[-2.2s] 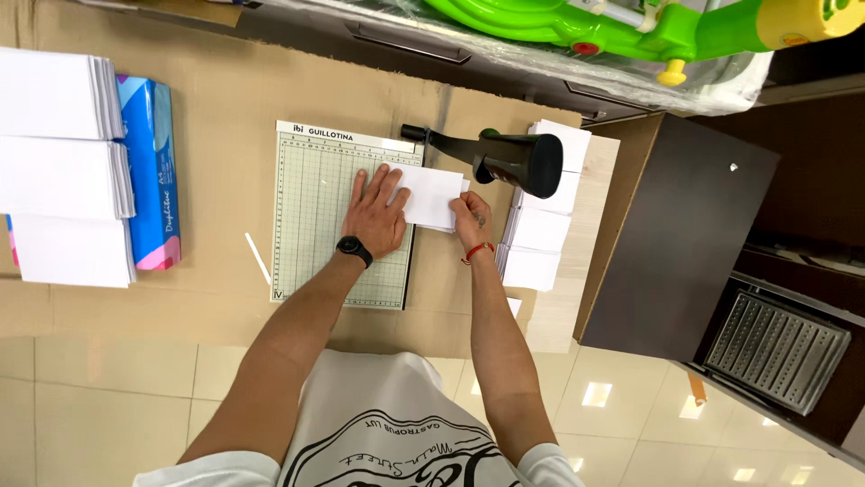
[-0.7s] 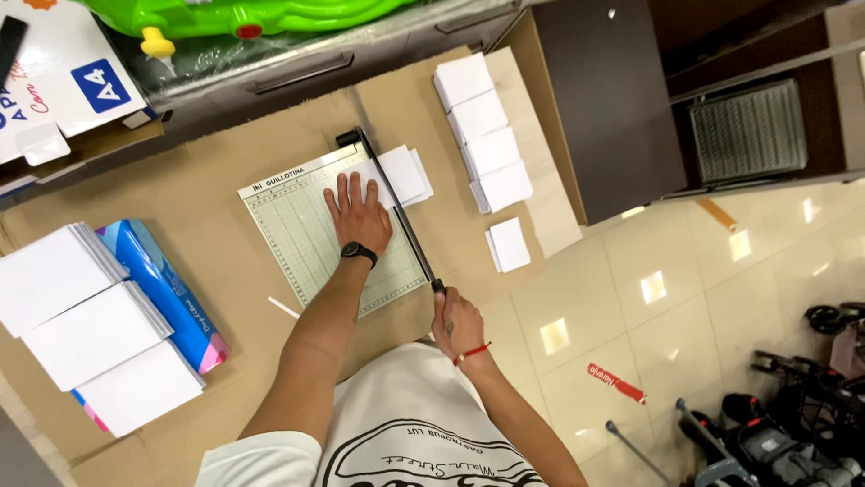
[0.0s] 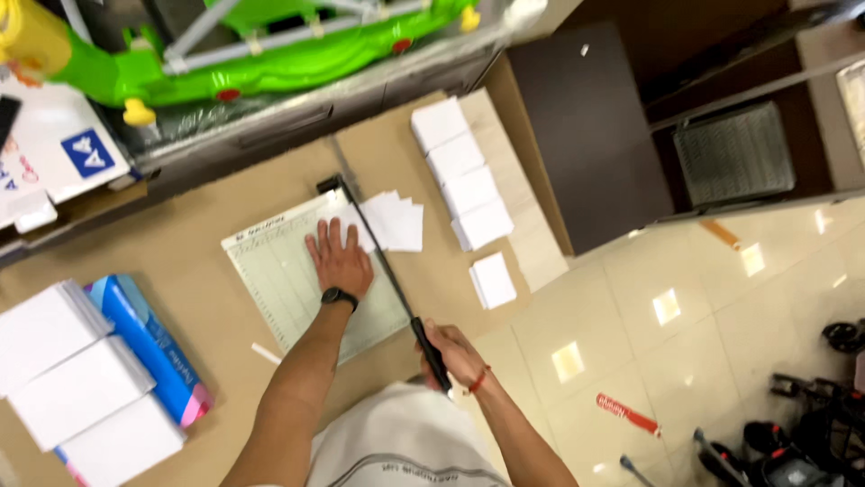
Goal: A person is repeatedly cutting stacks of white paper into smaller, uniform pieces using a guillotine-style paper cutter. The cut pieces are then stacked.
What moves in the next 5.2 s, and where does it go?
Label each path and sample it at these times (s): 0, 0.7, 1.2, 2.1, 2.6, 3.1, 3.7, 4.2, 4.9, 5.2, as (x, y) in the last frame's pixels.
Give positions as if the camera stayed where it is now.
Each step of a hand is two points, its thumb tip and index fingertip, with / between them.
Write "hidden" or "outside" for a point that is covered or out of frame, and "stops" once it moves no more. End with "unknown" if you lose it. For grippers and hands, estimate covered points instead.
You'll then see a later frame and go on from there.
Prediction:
black guillotine blade lever: (396, 291) (340, 174) stops
small bunch of white paper sheets: (385, 223) (376, 225) (389, 220) (455, 321) (458, 351) (342, 324) (325, 317) (331, 312) (483, 288) (494, 287)
left hand: (361, 247)/(354, 224) (363, 244)/(356, 222) (395, 238)/(388, 209) (449, 328)/(449, 295) (446, 361)/(434, 316) (325, 322)/(327, 315) (315, 313)/(313, 313) (320, 323)/(326, 306) (458, 287)/(468, 270) (478, 280)/(486, 261)
right hand: (425, 321)/(419, 350) (379, 217)/(380, 219) (399, 238)/(399, 238) (452, 343)/(452, 346) (461, 357)/(466, 348) (353, 323)/(349, 313) (340, 312)/(330, 305) (347, 309)/(338, 304) (481, 306)/(480, 309) (493, 300)/(490, 310)

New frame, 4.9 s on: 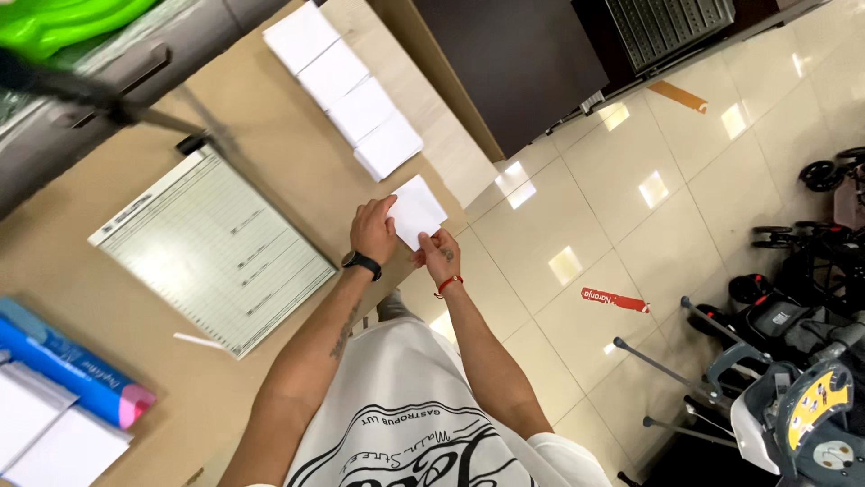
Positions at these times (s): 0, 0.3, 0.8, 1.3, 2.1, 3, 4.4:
small stack of cut white paper: (429, 208) (432, 211) (442, 225) (425, 268) (253, 295) (250, 297) (422, 189)
left hand: (390, 219)/(395, 198) (410, 206)/(414, 183) (429, 233)/(425, 202) (414, 273)/(393, 251) (239, 310)/(232, 297) (247, 304)/(244, 289) (371, 273)/(360, 264)
right hand: (419, 233)/(420, 236) (431, 223)/(432, 234) (447, 244)/(445, 253) (436, 269)/(434, 258) (255, 297)/(241, 291) (254, 293)/(239, 287) (421, 225)/(425, 238)

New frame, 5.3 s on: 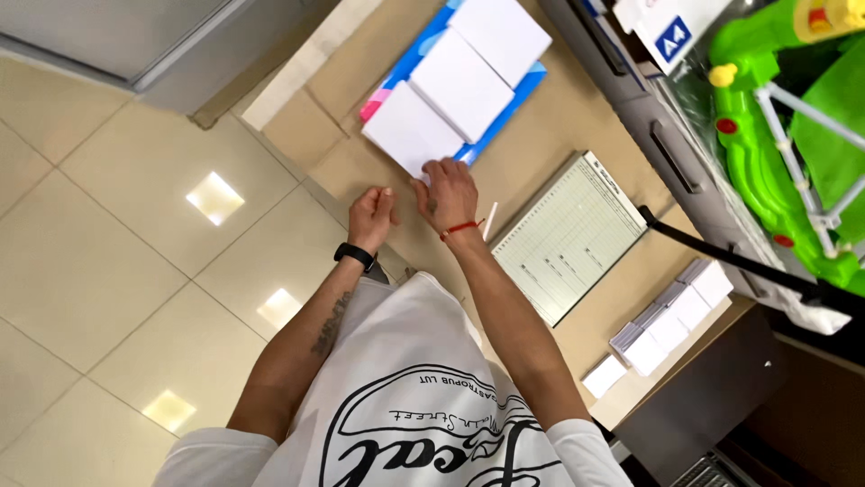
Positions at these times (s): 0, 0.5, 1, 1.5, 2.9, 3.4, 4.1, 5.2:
small bunch of white paper sheets: hidden hidden (416, 127) (417, 123) (422, 126) (420, 126) (412, 129) (538, 246)
left hand: (390, 192)/(401, 196) (378, 170)/(377, 156) (402, 157)/(407, 158) (401, 155)/(406, 155) (405, 154)/(409, 155) (403, 156)/(408, 155) (403, 150)/(404, 166) (525, 254)/(519, 266)
right hand: (414, 183)/(424, 175) (414, 174)/(422, 153) (423, 173)/(424, 149) (420, 168)/(427, 142) (422, 167)/(428, 145) (425, 163)/(428, 144) (411, 167)/(426, 145) (540, 279)/(538, 277)

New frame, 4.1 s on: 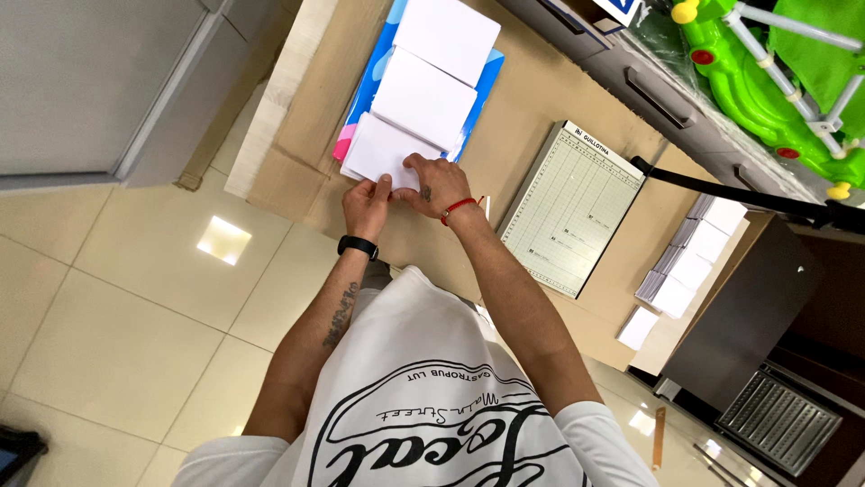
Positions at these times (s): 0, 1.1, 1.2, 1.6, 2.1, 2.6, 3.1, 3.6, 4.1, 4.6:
black guillotine blade lever: (757, 199) (757, 199) (757, 199) (757, 199) (757, 199) (757, 199) (757, 199) (823, 234) (623, 267) (592, 258)
small bunch of white paper sheets: (389, 156) (538, 227) (546, 239) (608, 221) (609, 216) (610, 216) (625, 220) (639, 220) (645, 224) (637, 226)
left hand: (387, 177)/(392, 191) (532, 241)/(529, 253) (548, 256)/(543, 267) (614, 236)/(612, 231) (616, 225)/(625, 209) (616, 227)/(626, 210) (619, 230)/(629, 212) (636, 230)/(647, 211) (634, 234)/(647, 214) (629, 233)/(639, 213)
right hand: (399, 195)/(407, 167) (553, 260)/(551, 258) (567, 263)/(565, 262) (619, 241)/(617, 242) (619, 233)/(616, 234) (626, 234)/(623, 235) (632, 264)/(621, 267) outside (603, 329)/(602, 338) (579, 315)/(571, 326)

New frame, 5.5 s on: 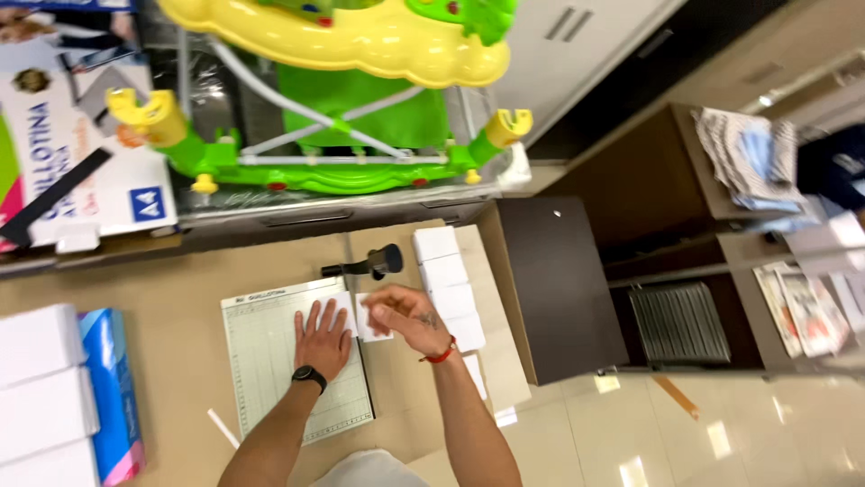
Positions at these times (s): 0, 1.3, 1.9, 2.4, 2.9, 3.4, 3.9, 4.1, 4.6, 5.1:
small bunch of white paper sheets: hidden hidden outside (14, 478) outside (13, 480) (55, 455) (129, 407) (292, 393) (314, 383)
left hand: (351, 326)/(346, 303) (227, 447)/(241, 468) outside outside outside outside outside (150, 456)/(151, 442) (262, 399)/(267, 396) (282, 385)/(290, 378)
right hand: (377, 300)/(364, 294) (244, 438)/(253, 436) outside/(31, 486) (73, 482)/(43, 472) outside/(23, 479) outside/(31, 469) (124, 447)/(105, 433) (144, 444)/(140, 428) (321, 390)/(328, 369) (340, 378)/(335, 370)

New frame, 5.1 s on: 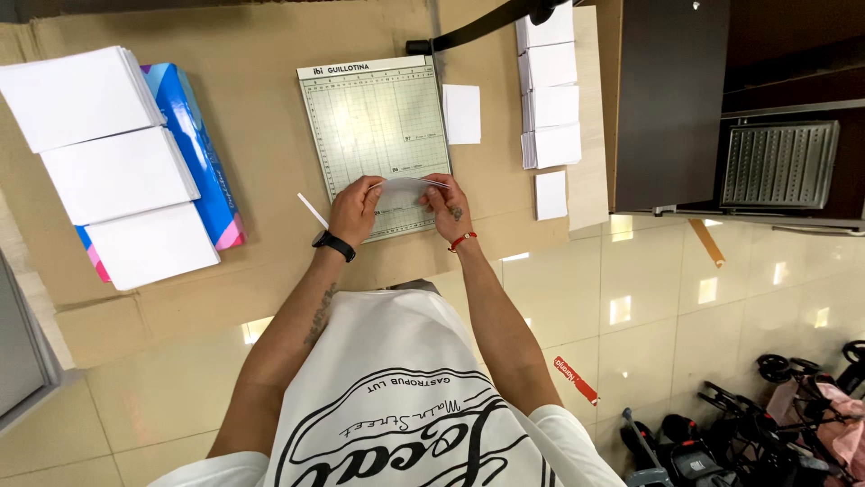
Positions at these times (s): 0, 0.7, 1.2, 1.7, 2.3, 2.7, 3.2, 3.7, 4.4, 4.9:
black guillotine blade lever: (493, 20) (493, 20) (493, 20) (493, 20) (493, 20) (493, 20) outside (468, 161) (451, 175) (518, 77)
small bunch of white paper sheets: (407, 187) (404, 190) (431, 130) (437, 110) (437, 112) (443, 106) (450, 101) (456, 101) (453, 107) (459, 101)
left hand: (377, 184)/(384, 178) (377, 184)/(384, 192) (400, 132)/(403, 118) (422, 121)/(423, 100) (420, 121)/(421, 100) (426, 123)/(426, 102) (443, 119)/(441, 89) (446, 121)/(444, 93) (446, 125)/(442, 100) (455, 118)/(453, 91)
right hand: (431, 186)/(426, 176) (432, 191)/(433, 189) (455, 133)/(457, 136) (458, 114)/(458, 116) (454, 116)/(453, 119) (467, 148)/(468, 162) outside (486, 245)/(493, 243) (472, 230)/(469, 247) (582, 100)/(525, 112)

